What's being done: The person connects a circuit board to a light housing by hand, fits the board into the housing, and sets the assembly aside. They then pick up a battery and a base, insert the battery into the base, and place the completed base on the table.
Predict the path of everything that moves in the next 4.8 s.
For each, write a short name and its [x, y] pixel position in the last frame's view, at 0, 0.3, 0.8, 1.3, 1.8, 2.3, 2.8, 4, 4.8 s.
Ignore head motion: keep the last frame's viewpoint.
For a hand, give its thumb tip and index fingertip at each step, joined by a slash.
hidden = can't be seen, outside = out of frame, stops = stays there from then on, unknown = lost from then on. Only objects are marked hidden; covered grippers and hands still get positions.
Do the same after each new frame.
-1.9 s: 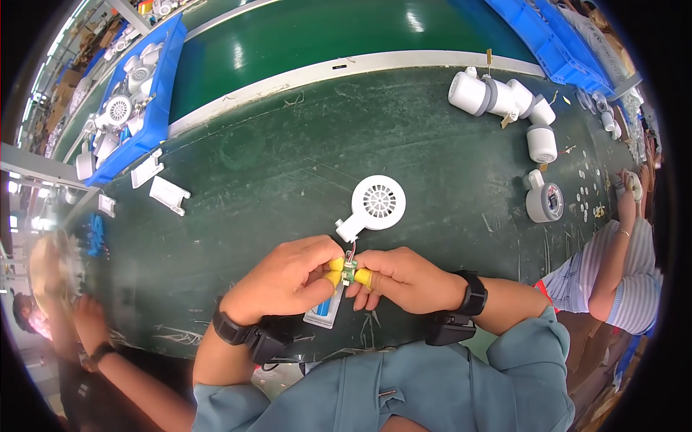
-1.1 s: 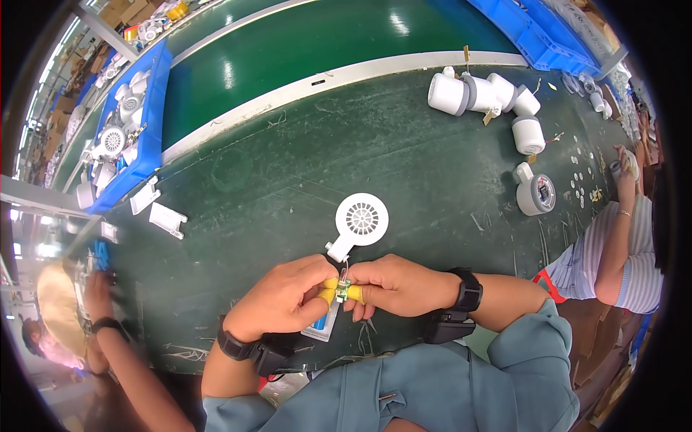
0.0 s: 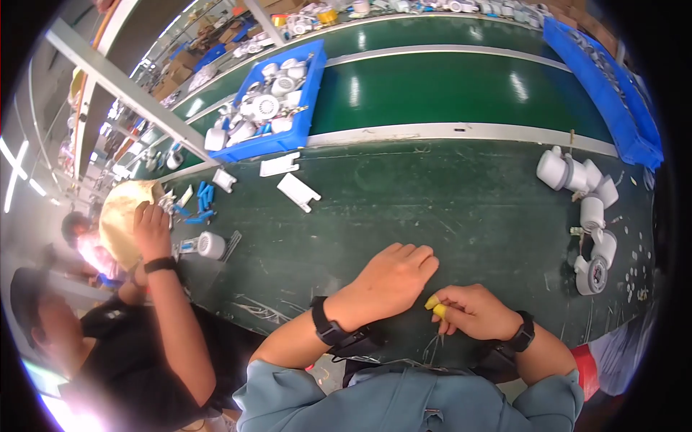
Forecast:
bunch of blue batteries: [203, 201] [203, 201] [203, 201] [203, 201] [203, 201] [203, 201] [203, 201] [203, 201] [219, 205]
left hand: [415, 279]/[426, 267] [431, 270]/[447, 259] [425, 264]/[441, 256] [437, 264]/[443, 256] [437, 263]/[444, 253] [437, 265]/[445, 256] [448, 272]/[456, 260] [296, 179]/[285, 170] [236, 197]/[230, 200]
right hand: [442, 310]/[430, 307] [430, 309]/[425, 311] [429, 306]/[421, 308] [429, 300]/[418, 302] [430, 301]/[416, 303] [429, 306]/[418, 308] [470, 271]/[460, 267] stops

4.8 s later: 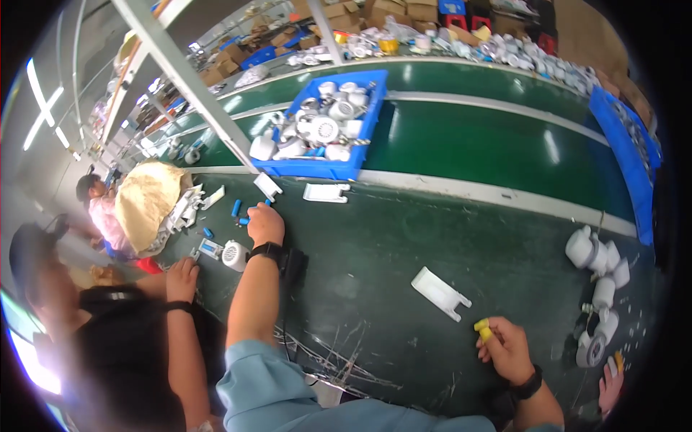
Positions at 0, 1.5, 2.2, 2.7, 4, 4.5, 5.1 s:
bunch of blue batteries: [253, 214] [419, 290] stops
white housing with grey rim and wired circuit board: [581, 248] [581, 248] [581, 248] [552, 245] [525, 302] [525, 306] [515, 319]
white base with blue battery: hidden [366, 276] [366, 276] [366, 276] [366, 276] [426, 333] [449, 354]
left hand: [271, 210]/[263, 211] [385, 340]/[395, 330] [310, 265]/[314, 256] [367, 309]/[372, 300] [441, 315]/[453, 306] [411, 349]/[428, 343] [445, 356]/[462, 343]
right hand: [488, 333]/[479, 329] [434, 353]/[434, 330] [509, 290]/[519, 272] [543, 258]/[557, 237] [510, 331]/[499, 326] [492, 350]/[480, 342] [496, 352]/[489, 339]

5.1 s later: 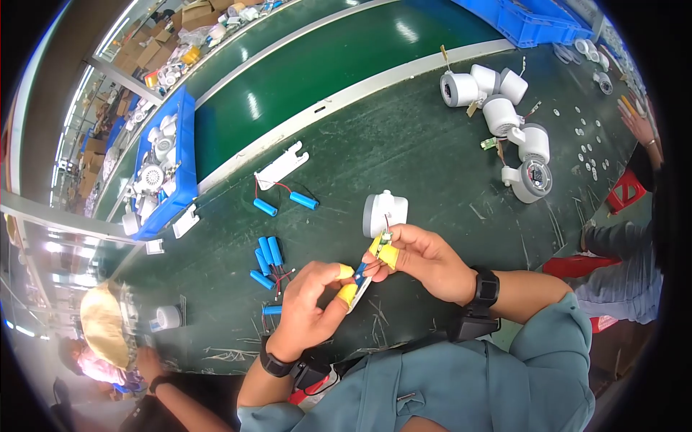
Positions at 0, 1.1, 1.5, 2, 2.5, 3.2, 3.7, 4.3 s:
white housing with grey rim and wired circuit board: [385, 215] [382, 222] [385, 221] [385, 223] [384, 227] [382, 229] [380, 232] [368, 236]
white base with blue battery: [359, 284] [353, 276] [352, 261] [354, 260] [368, 266] [365, 266] [358, 266] [343, 277]
left hand: [346, 291]/[344, 272] [341, 282]/[343, 270] [351, 284]/[356, 268] [355, 290]/[359, 272] [362, 296]/[362, 280] [352, 294]/[356, 274] [349, 300]/[360, 282] [325, 288]/[327, 268]
right hand: [390, 259]/[372, 252] [379, 281]/[370, 281] [384, 279]/[381, 283] [384, 289]/[390, 284] [389, 290]/[386, 282] [386, 289]/[376, 283] [383, 288]/[373, 292] [363, 305]/[362, 298]

